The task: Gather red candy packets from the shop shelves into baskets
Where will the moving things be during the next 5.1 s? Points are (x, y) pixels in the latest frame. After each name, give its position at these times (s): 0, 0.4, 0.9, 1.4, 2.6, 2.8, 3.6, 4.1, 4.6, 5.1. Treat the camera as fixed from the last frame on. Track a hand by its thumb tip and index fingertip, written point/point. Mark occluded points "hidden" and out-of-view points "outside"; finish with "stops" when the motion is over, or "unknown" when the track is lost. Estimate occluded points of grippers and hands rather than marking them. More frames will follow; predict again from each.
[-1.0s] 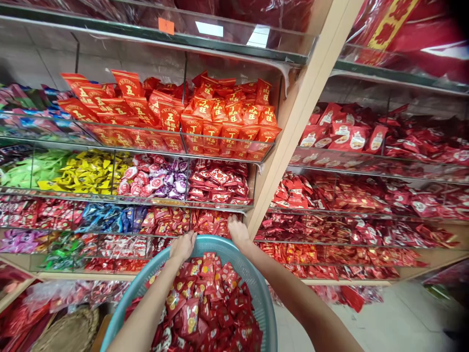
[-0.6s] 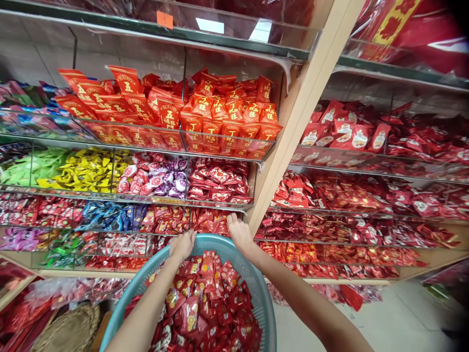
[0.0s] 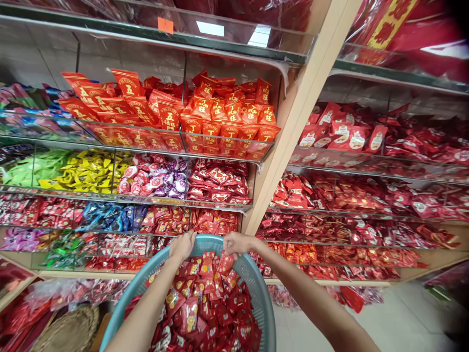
red candy packet: hidden hidden hidden hidden hidden hidden hidden hidden (212, 247) (219, 279)
right hand: (225, 255)/(226, 253) (222, 251)/(219, 251) (226, 227)/(227, 227) (229, 231)/(228, 229) (231, 253)/(227, 256) (234, 258)/(229, 260) (216, 218)/(218, 217) (221, 217)/(218, 216) (220, 247)/(223, 251) (221, 278)/(226, 274)

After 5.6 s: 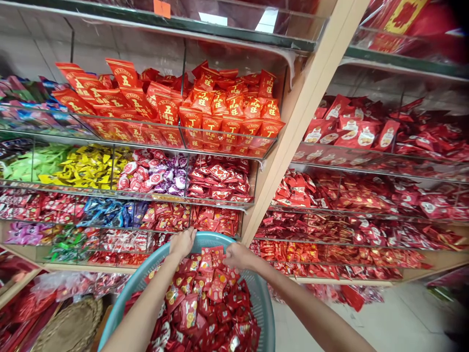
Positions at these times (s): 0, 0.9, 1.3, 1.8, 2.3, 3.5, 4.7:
red candy packet: hidden hidden hidden (210, 248) (214, 276) hidden hidden
right hand: (226, 262)/(231, 266) (212, 216)/(209, 212) (217, 215)/(214, 213) (216, 246)/(220, 248) (216, 269)/(218, 266) (208, 218)/(205, 219) (215, 246)/(218, 244)

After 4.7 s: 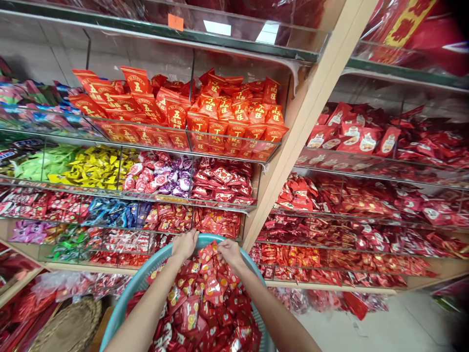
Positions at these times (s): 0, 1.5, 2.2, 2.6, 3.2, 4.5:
red candy packet: hidden (217, 224) (215, 246) (219, 257) hidden hidden
right hand: (218, 248)/(220, 246) (219, 229)/(219, 229) (226, 250)/(222, 253) (231, 261)/(225, 259) (200, 230)/(203, 227) (209, 231)/(208, 233)

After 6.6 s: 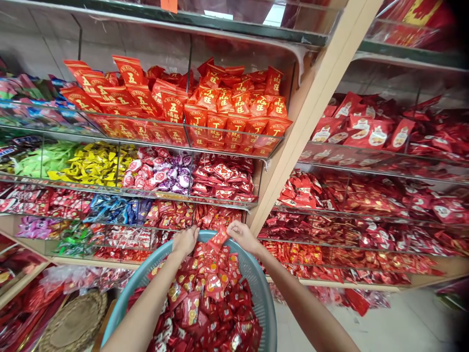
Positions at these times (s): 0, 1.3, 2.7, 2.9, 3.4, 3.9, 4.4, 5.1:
right hand: (227, 230)/(229, 233) (222, 228)/(224, 229) (215, 248)/(212, 249) (214, 253)/(211, 253) (234, 226)/(232, 223) unknown

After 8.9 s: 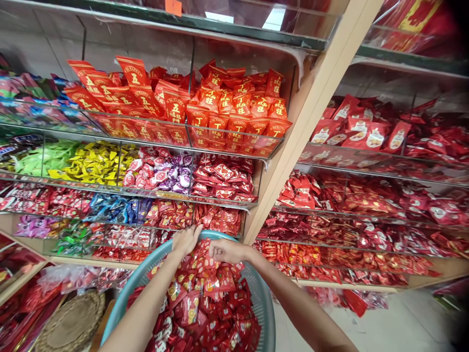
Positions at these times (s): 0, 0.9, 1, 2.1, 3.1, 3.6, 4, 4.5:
right hand: (216, 258)/(212, 258) (232, 222)/(225, 210) (232, 221)/(225, 210) (228, 233)/(224, 219) (199, 258)/(202, 255) (225, 230)/(221, 220) (225, 230)/(223, 224) (229, 237)/(225, 238)

